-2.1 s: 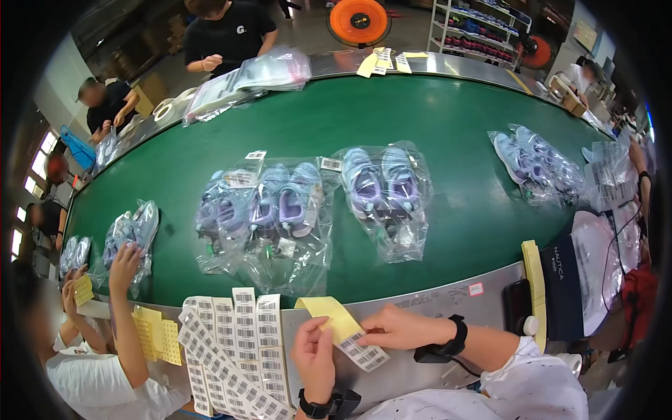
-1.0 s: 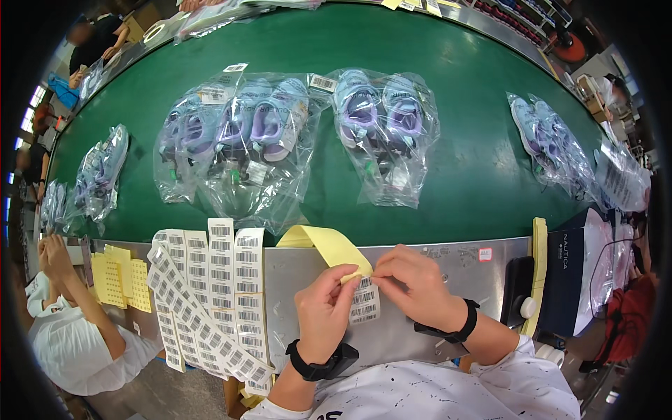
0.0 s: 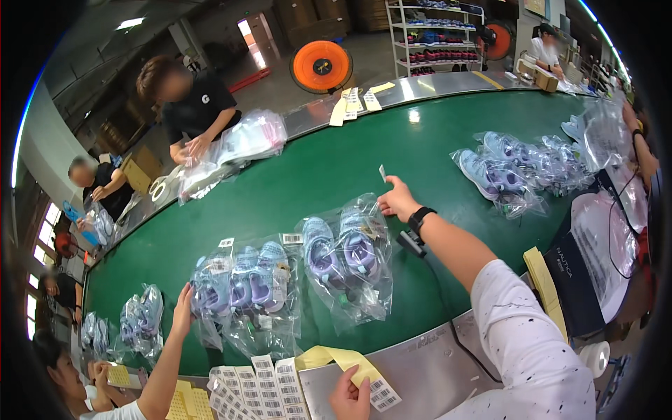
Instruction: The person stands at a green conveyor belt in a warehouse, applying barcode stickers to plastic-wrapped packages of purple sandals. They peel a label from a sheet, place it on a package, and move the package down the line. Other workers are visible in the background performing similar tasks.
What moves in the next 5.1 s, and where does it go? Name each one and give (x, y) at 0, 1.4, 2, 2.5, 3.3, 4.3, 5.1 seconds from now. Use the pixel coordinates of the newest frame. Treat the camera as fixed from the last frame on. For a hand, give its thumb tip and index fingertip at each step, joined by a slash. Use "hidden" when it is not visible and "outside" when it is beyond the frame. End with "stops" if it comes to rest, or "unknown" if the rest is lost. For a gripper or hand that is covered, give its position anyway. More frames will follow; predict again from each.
label strip with curled yellow backing: (357, 367) (379, 362) (391, 355) (360, 365) (387, 354) (389, 339) (401, 338)
bagged pair of purple sandals: (490, 176) (490, 176) (487, 178) (402, 237) stops
small barcode sticker: (382, 172) (379, 202) (371, 207) hidden hidden hidden hidden
small barcode sticker: hidden hidden hidden hidden (413, 356) (436, 181) (400, 194)
left hand: (366, 379)/(359, 367) (389, 372)/(383, 362) (399, 366)/(396, 356) (360, 376)/(359, 365) (400, 368)/(399, 361) (409, 357)/(396, 345) (419, 353)/(410, 346)
right hand: (379, 198)/(385, 179) (372, 204)/(383, 195) (482, 188)/(481, 185) (396, 380)/(391, 371) (418, 356)/(414, 351) (435, 185)/(434, 185) (396, 194)/(397, 195)

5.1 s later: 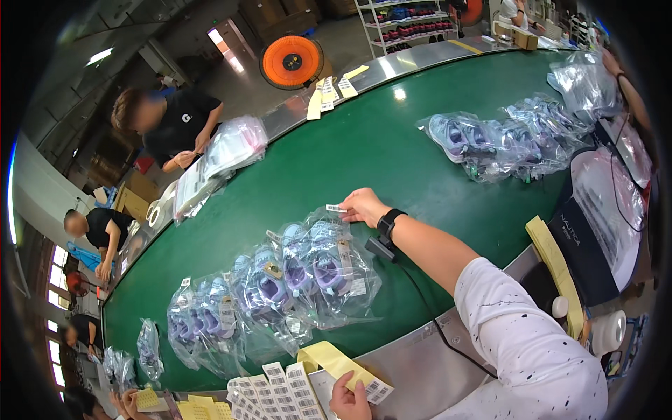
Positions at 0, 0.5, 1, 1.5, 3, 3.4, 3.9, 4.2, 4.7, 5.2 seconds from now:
label strip with curled yellow backing: (341, 365) (350, 362) (358, 352) (354, 357) (365, 345) (372, 343) (380, 340) (386, 336) (393, 326) (390, 331)
bagged pair of purple sandals: (462, 142) (454, 142) (393, 198) (356, 240) stops
bagged pair of purple sandals: (504, 147) (504, 147) (504, 147) (504, 147) (504, 147) (504, 147) (504, 147) (504, 147) (499, 149) (405, 206)
small barcode sticker: hidden hidden hidden (380, 375) (363, 181) (359, 175) stops
left hand: (360, 382)/(353, 373) (370, 378)/(366, 368) (375, 371)/(368, 361) (376, 375)/(369, 366) (387, 360)/(380, 351) (394, 359)/(389, 352) (401, 355)/(396, 349) (406, 350)/(400, 343) (419, 342)/(408, 332) (408, 345)/(402, 337)
right hand: (340, 204)/(342, 204) (429, 152)/(428, 139) (399, 219)/(394, 207) (382, 372)/(393, 366) (367, 178)/(367, 178) (360, 174)/(360, 173) (354, 180)/(354, 175) (375, 171)/(369, 154) (491, 161)/(491, 153) (428, 310)/(424, 299)

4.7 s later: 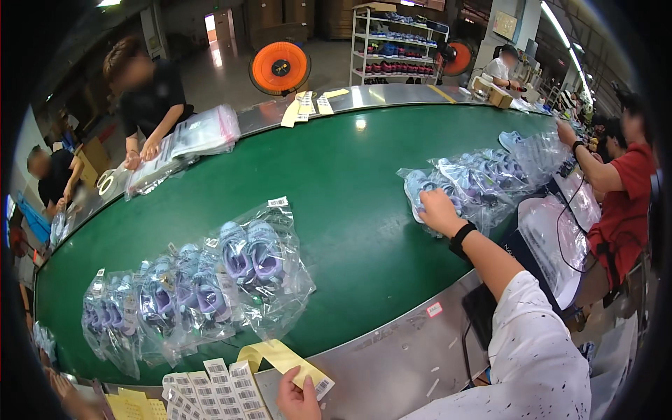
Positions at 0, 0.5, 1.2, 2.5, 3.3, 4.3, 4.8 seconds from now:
label strip with curled yellow backing: (284, 359) (279, 364) (302, 361) (294, 359) (306, 353) stops
bagged pair of purple sandals: (433, 197) (318, 240) stops
left hand: (309, 379)/(299, 367) (297, 381)/(291, 372) (334, 375)/(331, 367) stops
right hand: (422, 209)/(425, 201) (315, 352)/(314, 340) (347, 363)/(341, 359) stops

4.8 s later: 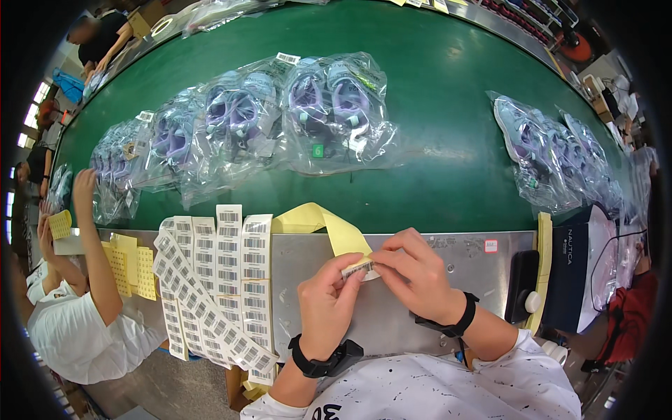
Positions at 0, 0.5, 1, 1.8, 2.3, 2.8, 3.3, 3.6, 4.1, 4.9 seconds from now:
label strip with curled yellow backing: (340, 231) (338, 227) (315, 222) (331, 234) (349, 234) (352, 241) (369, 232) (379, 260) (230, 368) hidden
long white barcode label strip: (207, 312) (207, 312) (207, 312) (207, 312) (207, 312) (207, 312) (207, 312) (207, 312) (207, 312) (243, 315)
bagged pair of purple sandals: (334, 109) (334, 109) (334, 109) (316, 111) (304, 108) stops
small barcode sticker: (358, 270) (358, 270) (440, 102) (381, 58) (407, 50) (363, 62) (374, 61) stops
left hand: (359, 273)/(357, 256) (362, 274)/(359, 252) (350, 277)/(336, 249) (359, 280)/(350, 258) (372, 276)/(363, 256) (377, 283)/(370, 262) (388, 276)/(380, 256) (397, 307)/(393, 292) (256, 390)/(258, 394) (318, 370)/(308, 359)
right hand: (383, 265)/(379, 255) (384, 268)/(383, 262) (458, 131)/(453, 114) (361, 76)/(383, 67) (390, 75)/(402, 60) (368, 61)/(368, 61) (407, 69)/(406, 58) (451, 189)/(441, 190) (452, 246)/(445, 247) (447, 250)/(441, 245)

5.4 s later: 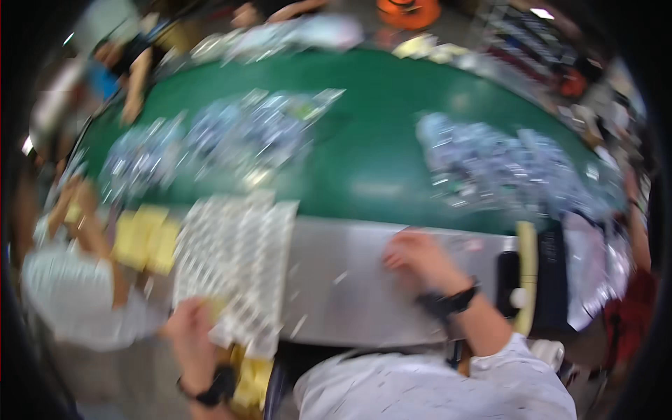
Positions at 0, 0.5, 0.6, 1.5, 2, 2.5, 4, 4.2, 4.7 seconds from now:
long white barcode label strip: (215, 278) (388, 229) (396, 228) hidden hidden hidden (381, 311) (379, 312) (385, 308)
bagged pair of purple sandals: (454, 152) (454, 152) (454, 152) (454, 152) (454, 152) (454, 152) (381, 140) (348, 138) (299, 137)
left hand: (204, 312)/(205, 311) (387, 337)/(388, 334) (377, 322)/(381, 316) (351, 243)/(350, 234) (355, 257)/(356, 251) (351, 265)/(353, 253) (346, 265)/(342, 252) (342, 268)/(339, 255) (341, 273)/(339, 260)
right hand: (390, 249)/(385, 252) (380, 207)/(365, 214) (391, 202)/(378, 208) (370, 242)/(366, 235) (365, 260)/(362, 256) (370, 258)/(367, 256) (379, 147)/(397, 114) (349, 149)/(359, 111) (388, 125)/(391, 127)

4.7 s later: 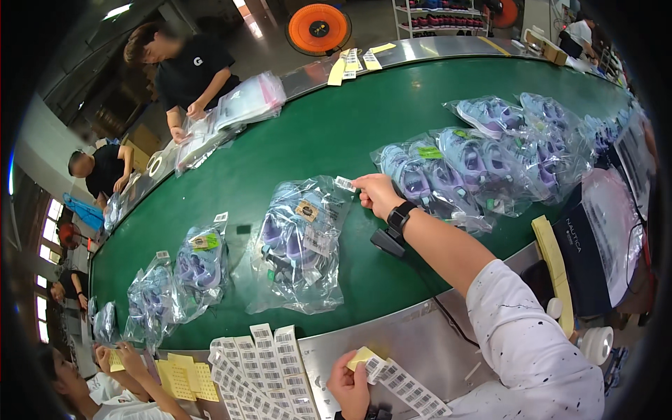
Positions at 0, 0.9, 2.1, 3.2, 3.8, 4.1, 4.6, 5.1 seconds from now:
long white barcode label strip: (407, 388) (406, 389) (403, 394) (417, 373) (427, 370) (432, 365) (442, 360) (439, 356)
bagged pair of purple sandals: (478, 166) (478, 166) (478, 166) (478, 166) (478, 166) (478, 166) (445, 177) (396, 205)
small barcode sticker: (344, 184) (333, 198) hidden hidden hidden hidden hidden hidden
small barcode sticker: hidden hidden hidden (385, 178) (363, 175) (368, 169) hidden hidden
left hand: (359, 365)/(353, 353) (366, 362)/(359, 349) (351, 364)/(350, 353) (384, 354)/(364, 337) (392, 353)/(377, 336) (397, 347)/(375, 331) (411, 342)/(398, 323) (413, 339)/(401, 321)
right hand: (353, 182)/(357, 183) (343, 190)/(350, 192) (369, 361)/(362, 351) (397, 180)/(397, 178) (370, 172)/(372, 171) (378, 174)/(381, 155) (455, 197)/(453, 174) (431, 287)/(423, 272)

